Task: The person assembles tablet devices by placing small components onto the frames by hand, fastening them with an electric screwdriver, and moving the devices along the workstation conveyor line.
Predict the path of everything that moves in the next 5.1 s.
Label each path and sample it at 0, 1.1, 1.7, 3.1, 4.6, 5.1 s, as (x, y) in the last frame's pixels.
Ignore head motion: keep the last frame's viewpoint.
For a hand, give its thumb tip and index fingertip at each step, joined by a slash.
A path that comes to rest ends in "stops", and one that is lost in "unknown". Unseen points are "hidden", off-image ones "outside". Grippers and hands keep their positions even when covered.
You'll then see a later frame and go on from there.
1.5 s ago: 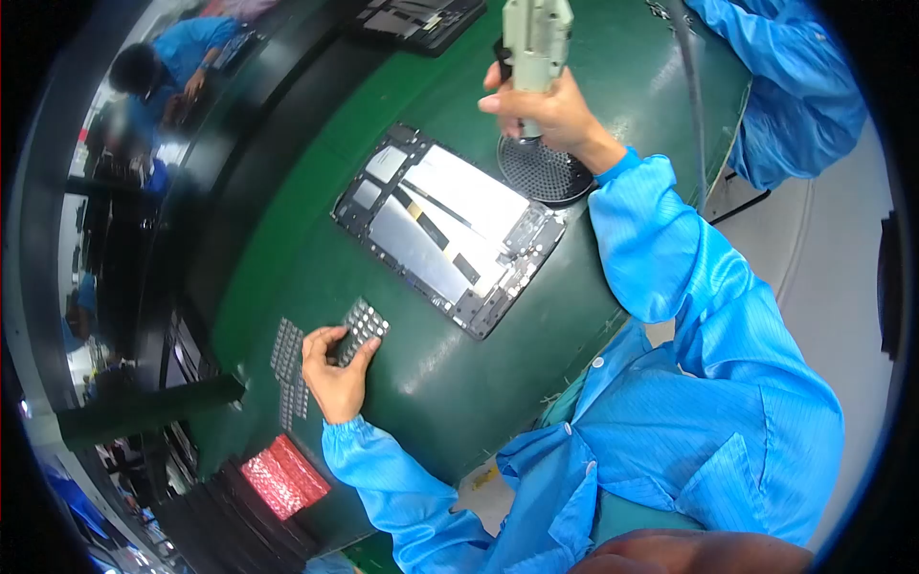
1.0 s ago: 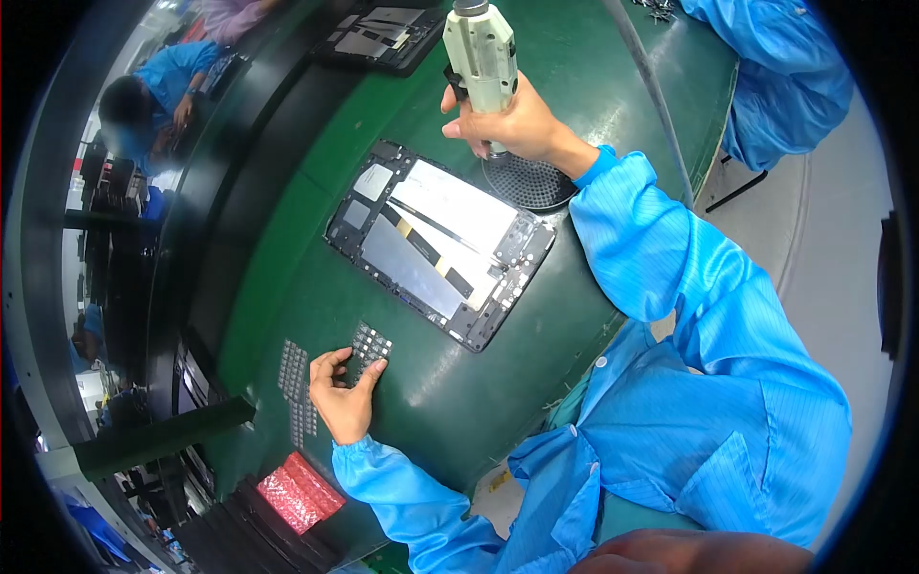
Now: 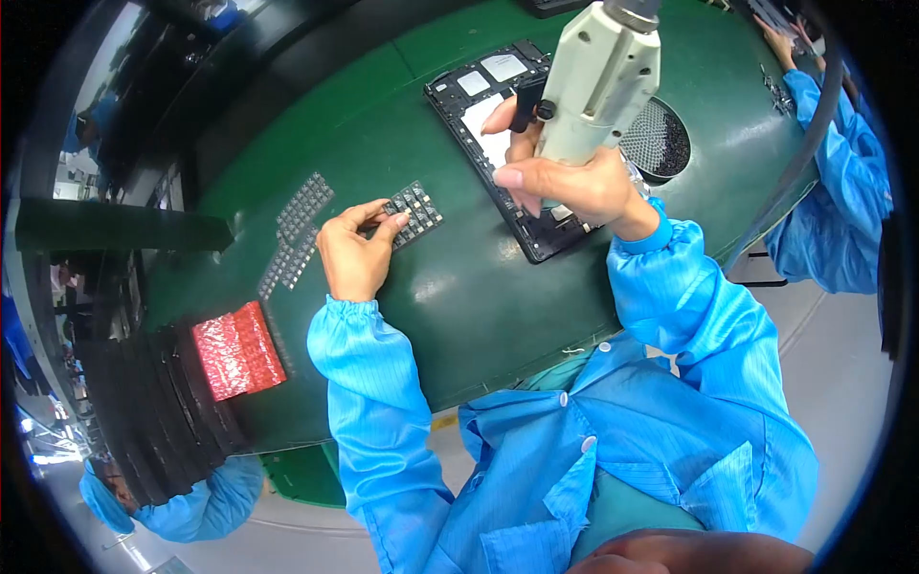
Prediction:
electric screwdriver: (596, 86) (569, 97) (553, 117) (602, 118) (620, 77) (596, 94)
open tablet frame: outside outside outside outside outside (422, 9)
clear strip of small components: (406, 215) (377, 237) (395, 232) hidden (388, 236) (388, 236)
left hand: (400, 218)/(382, 204) (500, 246)/(485, 219) (430, 218)/(416, 205) (429, 132)/(411, 118) (376, 169)/(365, 167) (420, 69)/(412, 34)
right hand: (497, 175)/(490, 128) (476, 186)/(465, 135) (473, 200)/(461, 165) (577, 161)/(574, 127) (573, 114)/(572, 83) (591, 127)/(593, 104)

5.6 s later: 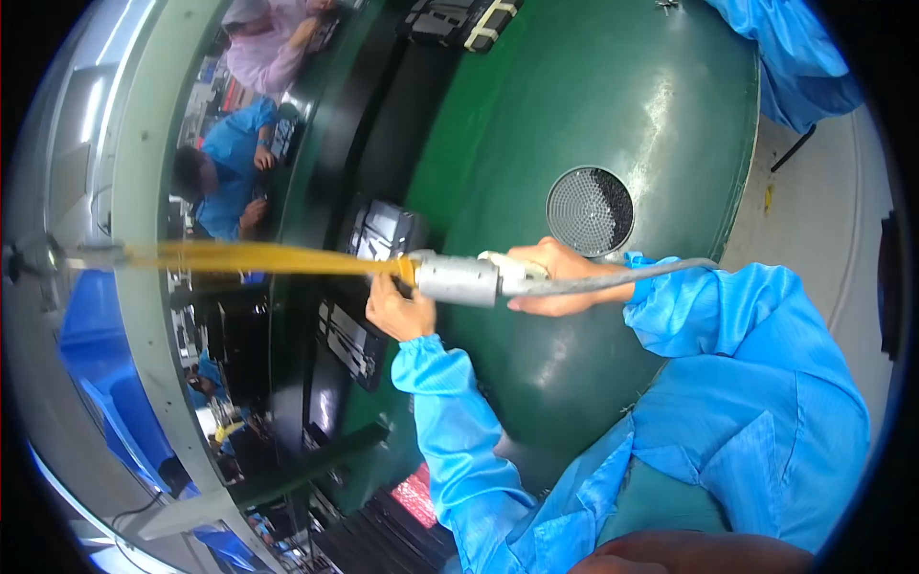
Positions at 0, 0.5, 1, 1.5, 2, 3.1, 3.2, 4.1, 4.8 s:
electric screwdriver: (510, 276) (538, 150) (522, 153) (520, 156) (545, 196) (453, 302) (444, 310) (465, 326) (540, 140)
open tablet frame: (381, 241) (523, 322) (512, 303) (515, 302) (515, 302) (503, 286) (507, 288) (498, 287) (508, 278)
left hand: (418, 285)/(388, 267) (586, 387)/(556, 369) (538, 364)/(535, 355) (492, 378)/(482, 373) (516, 368)/(512, 366) (550, 352)/(515, 340) stops
right hand: (519, 306)/(512, 283) (512, 209)/(498, 177) (508, 212)/(498, 185) (510, 214)/(496, 187) (510, 219)/(502, 181) (447, 364)/(431, 338) (446, 369)/(430, 346) (457, 368)/(437, 351) (515, 202)/(508, 179)

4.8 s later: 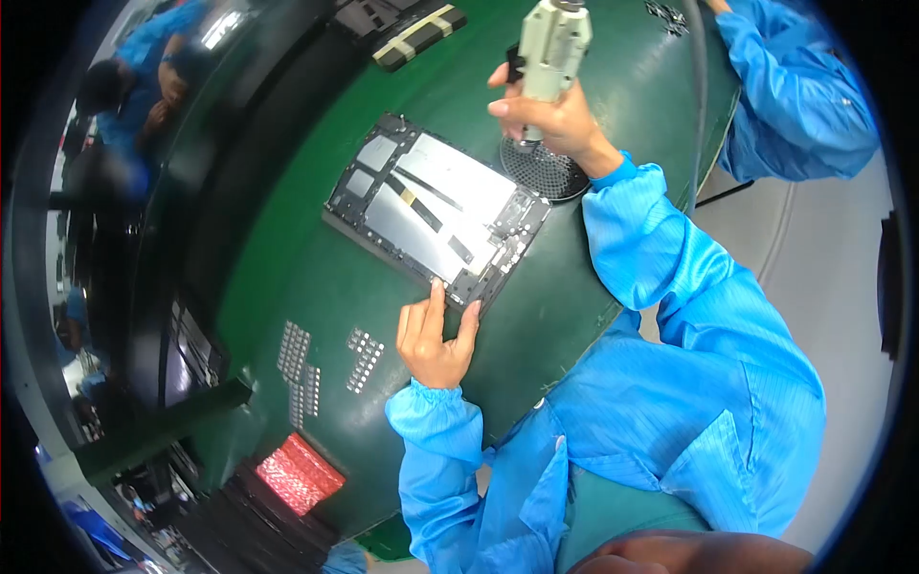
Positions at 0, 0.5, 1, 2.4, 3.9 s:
electric screwdriver: (551, 55) (520, 63) (530, 62) (429, 259) (442, 224)
open tablet frame: (437, 211) (442, 213) (440, 214) (384, 251) (246, 256)
left hand: (467, 305)/(439, 279) (467, 304)/(441, 277) (435, 300)/(417, 280) (426, 305)/(417, 293) (336, 163)/(324, 113)
right hand: (497, 107)/(495, 84) (482, 124)/(480, 83) (482, 115)/(476, 87) (395, 319)/(372, 293) (473, 252)/(460, 232)

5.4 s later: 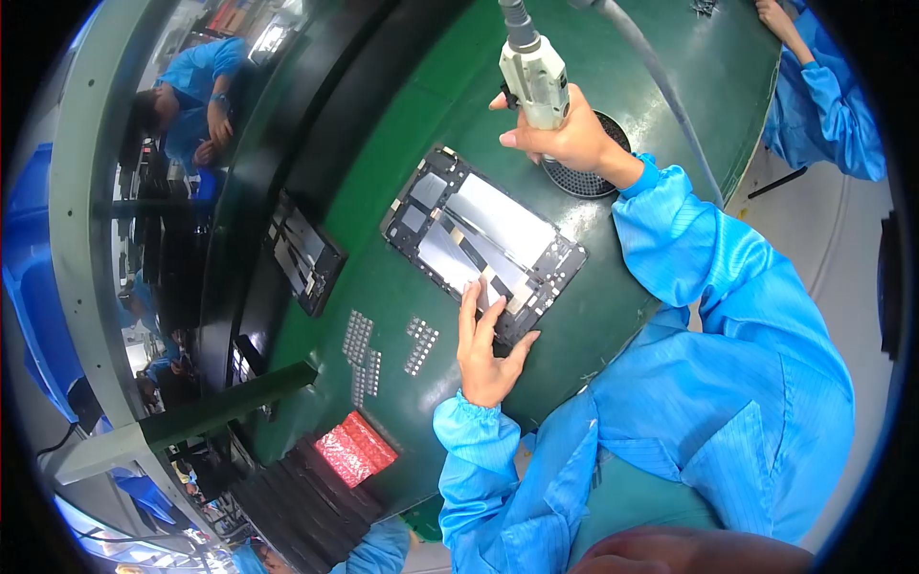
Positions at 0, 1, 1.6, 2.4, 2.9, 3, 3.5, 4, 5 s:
electric screwdriver: (536, 83) (546, 84) (549, 93) (581, 100) (582, 110) (582, 111) (577, 121) stops
clear strip of small components: (421, 346) (421, 346) (421, 346) (420, 338) (415, 326) (416, 325) (419, 314) (413, 323) (413, 323)
left hand: (530, 331)/(504, 300) (546, 316)/(527, 291) (529, 302)/(512, 279) (421, 336)/(403, 328) (415, 316)/(400, 308) (414, 313)/(397, 308) (427, 321)/(422, 313) (475, 301)/(473, 296) (476, 299)/(468, 295)
right hand: (508, 141)/(493, 106) (512, 142)/(504, 112) (516, 148)/(508, 118) (530, 138)/(519, 99) (532, 147)/(529, 104) (531, 149)/(529, 107) (528, 152)/(530, 96) (533, 157)/(535, 93) (528, 159)/(524, 118)

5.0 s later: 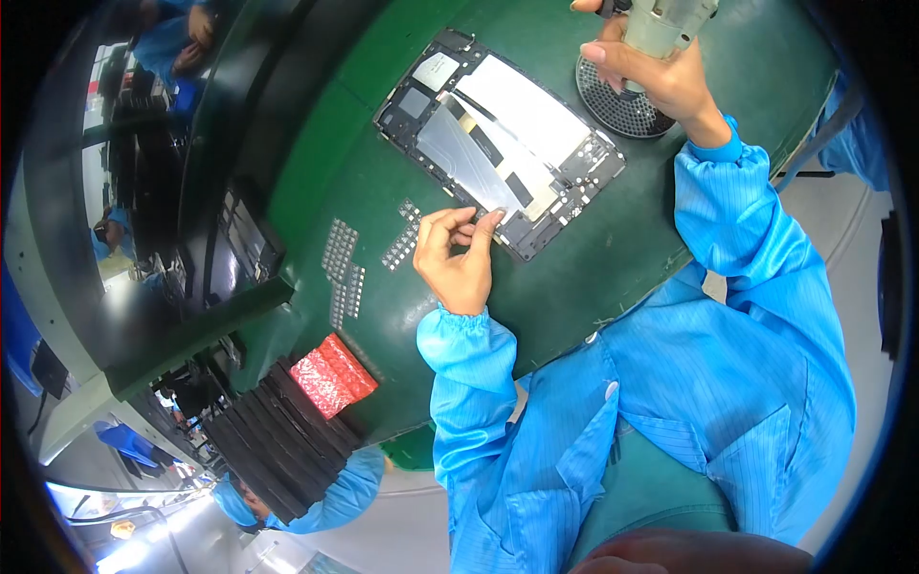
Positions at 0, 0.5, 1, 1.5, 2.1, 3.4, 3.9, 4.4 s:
electric screwdriver: (665, 24) (671, 10) (526, 65) (437, 129) (443, 184) outside outside (469, 134)
open tablet frame: (498, 143) (495, 143) (482, 146) (482, 149) (476, 152) (504, 136) (499, 136) (481, 144)
left hand: (487, 215)/(478, 209) (519, 246)/(493, 220) (509, 239)/(493, 217) (508, 239)/(493, 219) (507, 240)/(494, 221) (498, 222)/(469, 189) (457, 213)/(441, 193) (467, 214)/(450, 194)
right hand: (590, 51)/(588, 5) (585, 57)/(579, 7) (444, 184)/(423, 134) (404, 222)/(387, 184) (414, 240)/(391, 220) (570, 47)/(567, 18) (566, 48)/(560, 13) (424, 235)/(402, 191)

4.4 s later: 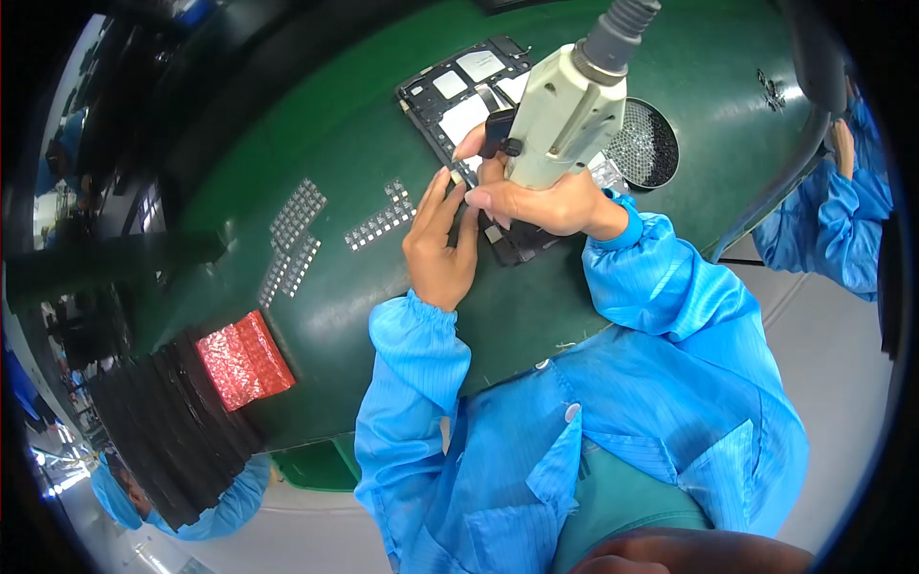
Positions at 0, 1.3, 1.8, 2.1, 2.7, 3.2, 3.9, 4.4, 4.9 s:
electric screwdriver: (564, 118) (668, 80) (605, 110) (574, 121) (552, 116) (601, 69) (628, 75) stops
open tablet frame: (503, 148) (502, 130) (351, 52) (342, 28) (315, 45) stops
open tablet frame: outside outside outside outside outside (516, 82) (525, 157) stops
clear strip of small components: (382, 217) (382, 217) (382, 217) (382, 217) (382, 217) (382, 217) (353, 214) (370, 218) (366, 229)
left hand: (470, 208)/(461, 183) (526, 243)/(522, 204) (354, 127)/(337, 98) (386, 81)/(371, 53) (431, 15)/outside (489, 176)/(499, 122) (367, 218)/(339, 198) (373, 204)/(364, 195) (513, 208)/(511, 213)
right hand: (476, 194)/(464, 145) (565, 105)/(566, 62) (556, 166)/(544, 102) (550, 176)/(525, 114) (573, 186)/(559, 141) (603, 113)/(604, 80) (581, 110)/(576, 78) (586, 107)/(583, 78) (588, 100)/(586, 68)

